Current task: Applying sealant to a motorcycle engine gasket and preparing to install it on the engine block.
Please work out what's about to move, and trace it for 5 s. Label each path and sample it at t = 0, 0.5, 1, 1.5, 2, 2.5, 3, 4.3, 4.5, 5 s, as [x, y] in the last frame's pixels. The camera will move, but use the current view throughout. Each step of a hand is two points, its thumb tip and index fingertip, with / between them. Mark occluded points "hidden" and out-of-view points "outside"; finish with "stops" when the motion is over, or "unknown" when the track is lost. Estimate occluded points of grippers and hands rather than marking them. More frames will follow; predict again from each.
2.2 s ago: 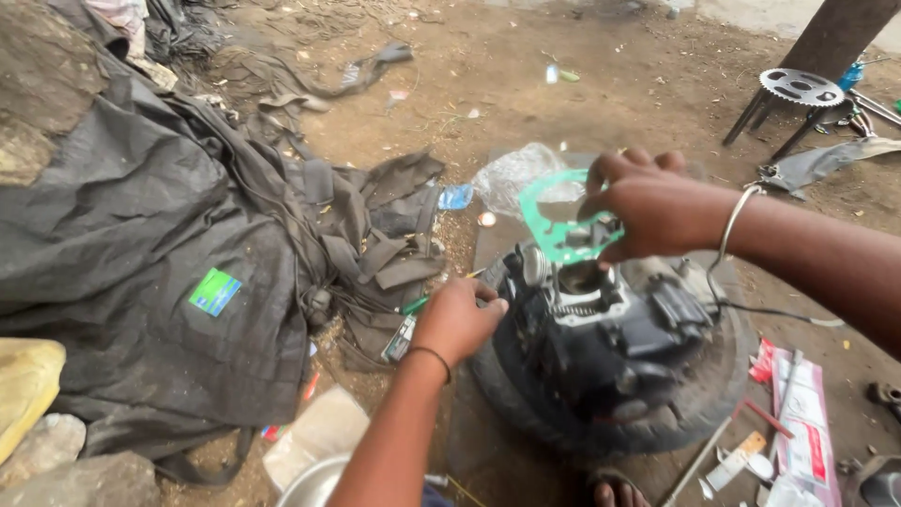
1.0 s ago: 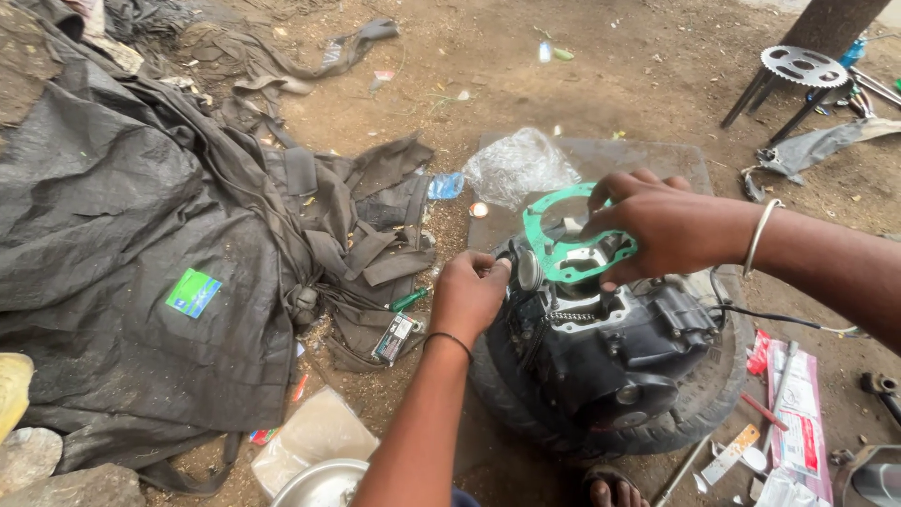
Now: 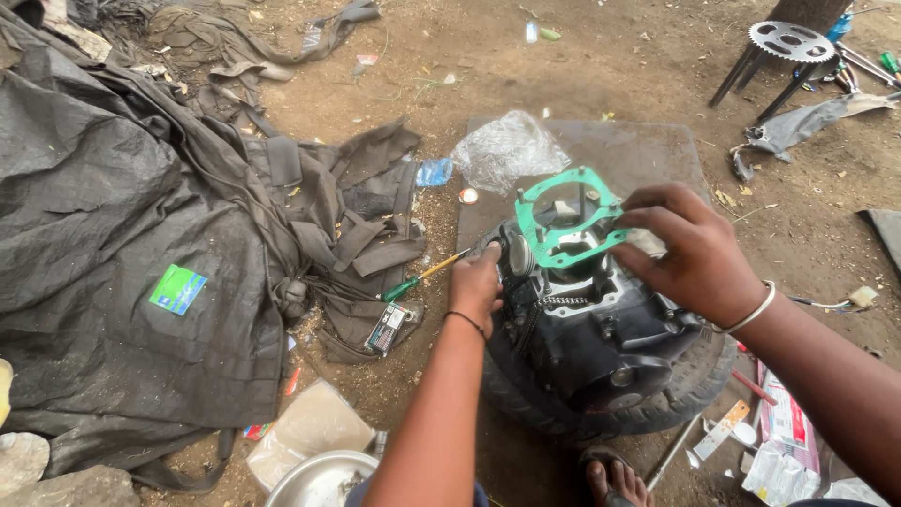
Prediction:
green engine gasket: [567, 220] [567, 226] [569, 221] [565, 225] [562, 248] [551, 246] [537, 248] [545, 247] [547, 258] [561, 263]
left hand: [495, 247]/[498, 262] [498, 236]/[506, 252] [522, 230]/[491, 236] [558, 244]/[510, 236] [517, 241]/[505, 250] [488, 253]/[492, 253] [488, 251]/[495, 254] [508, 245]/[519, 256] [500, 240]/[520, 253] [512, 251]/[512, 265]
right hand: [613, 256]/[619, 226] [617, 247]/[622, 212] [607, 236]/[636, 205] [607, 254]/[620, 211] [636, 250]/[627, 229] [602, 236]/[586, 215] [552, 316]/[506, 207] [541, 305]/[509, 180] [545, 307]/[515, 177] [598, 245]/[611, 143]

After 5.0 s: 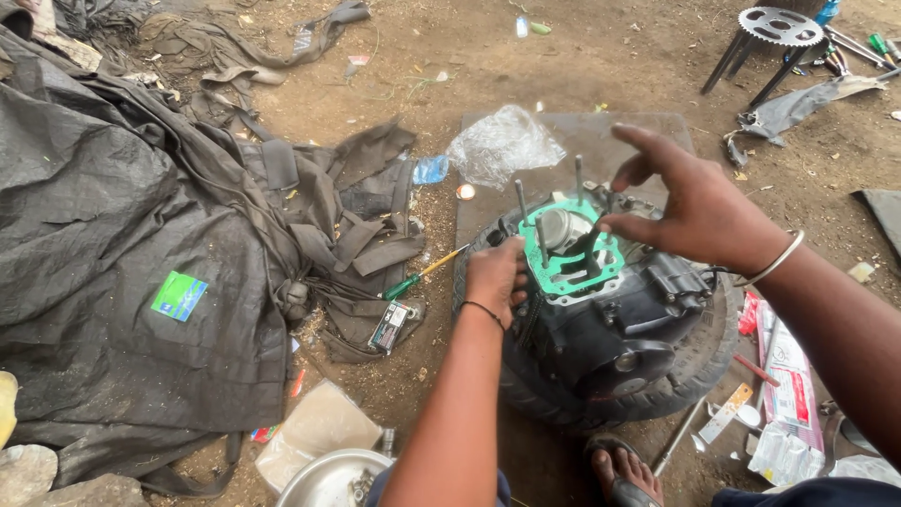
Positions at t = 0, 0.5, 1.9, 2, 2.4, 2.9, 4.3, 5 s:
green engine gasket: [570, 249] [572, 252] [558, 253] [559, 252] [554, 251] [557, 257] [548, 270] [556, 272]
black motorcycle engine block: [602, 311] [606, 315] [595, 306] [595, 306] [603, 308] [615, 325] stops
left hand: [521, 239]/[521, 253] [520, 237]/[522, 251] [547, 295]/[527, 285] [548, 298]/[519, 277] [557, 292]/[509, 279] [554, 302]/[508, 282] [543, 294]/[527, 283] [568, 301]/[559, 282]
right hand: [609, 227]/[620, 125] [564, 218]/[548, 175] [582, 289]/[567, 257] [584, 285]/[568, 256] [576, 286]/[563, 259] [571, 283]/[559, 260] [579, 273]/[571, 249] [576, 266]/[564, 233]

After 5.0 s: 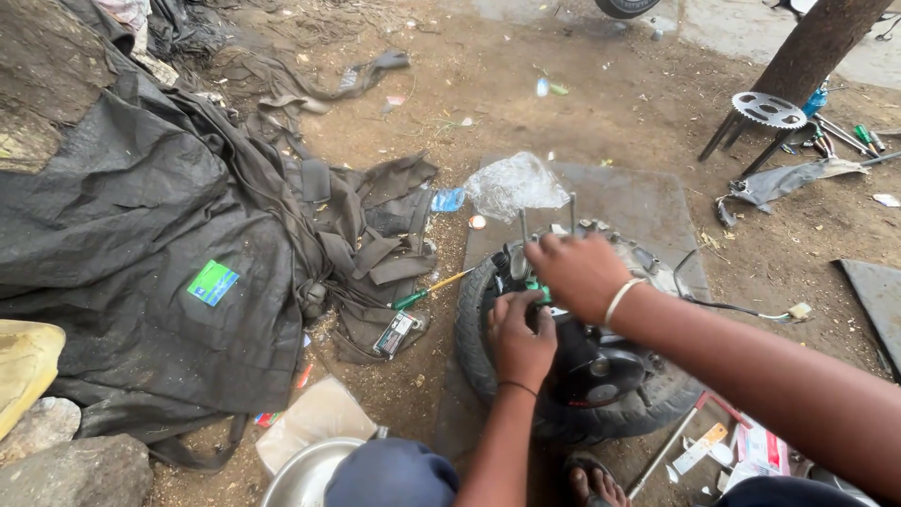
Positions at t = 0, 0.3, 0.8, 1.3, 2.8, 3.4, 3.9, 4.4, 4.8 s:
green engine gasket: [539, 289] [559, 276] stops
metal timing chain: hidden [558, 253] [548, 261] [541, 251] [538, 291] [541, 292] stops
left hand: [546, 313]/[540, 295] [544, 315]/[539, 300] [552, 304]/[545, 295] [549, 284]/[536, 279] [521, 279]/[513, 289] [528, 280]/[516, 291] [525, 284]/[515, 281] [524, 273]/[513, 285] [510, 275]/[503, 257]
right hand: [553, 280]/[545, 250] [577, 207]/[576, 184] [559, 216]/[551, 189] [548, 216]/[534, 202] [584, 251]/[589, 239] [601, 249]/[591, 231] [588, 270]/[589, 240] [589, 268]/[591, 221] [603, 246]/[589, 208]

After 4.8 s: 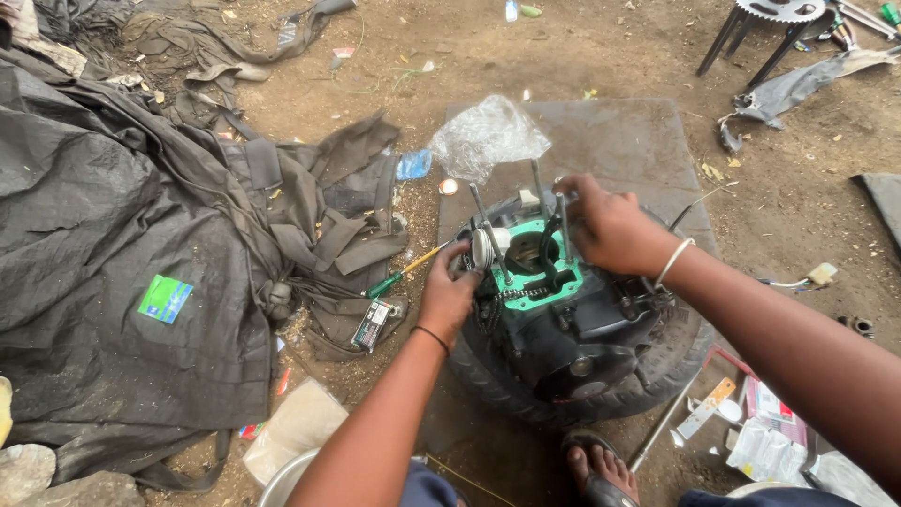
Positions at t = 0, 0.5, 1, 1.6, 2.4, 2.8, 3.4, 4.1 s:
metal timing chain: [518, 292] [518, 292] [518, 292] [518, 292] [508, 300] [493, 317] [557, 285] [536, 301]
left hand: [481, 273]/[472, 250] [480, 273]/[481, 245] [483, 278]/[488, 249] [480, 281]/[487, 250] [472, 334]/[495, 288] [461, 360]/[462, 321] [531, 327]/[542, 266] [515, 330]/[518, 292]
right hand: [582, 231]/[562, 188] [573, 235]/[536, 214] [573, 223]/[514, 228] [573, 230]/[534, 234] [620, 270]/[581, 266] [642, 292]/[604, 266] [676, 442]/[623, 385] [604, 293]/[603, 284]

